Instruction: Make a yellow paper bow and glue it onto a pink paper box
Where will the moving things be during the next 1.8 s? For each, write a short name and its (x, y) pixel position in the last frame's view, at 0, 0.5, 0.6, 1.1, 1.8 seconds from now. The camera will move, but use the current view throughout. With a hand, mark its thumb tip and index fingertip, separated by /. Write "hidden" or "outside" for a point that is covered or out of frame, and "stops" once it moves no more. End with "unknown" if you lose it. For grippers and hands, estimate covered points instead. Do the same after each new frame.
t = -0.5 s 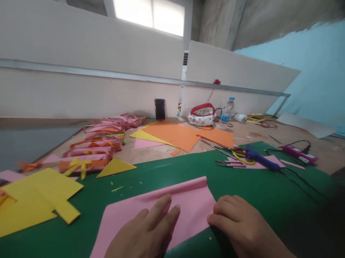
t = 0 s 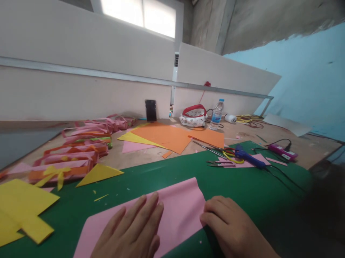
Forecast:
pink paper sheet: (148, 221) (149, 222) (148, 223) (145, 230) (149, 221)
right hand: (213, 217)/(202, 224) (214, 219)/(202, 225) (216, 219)/(201, 225) (210, 221)/(198, 205) outside/(163, 212)

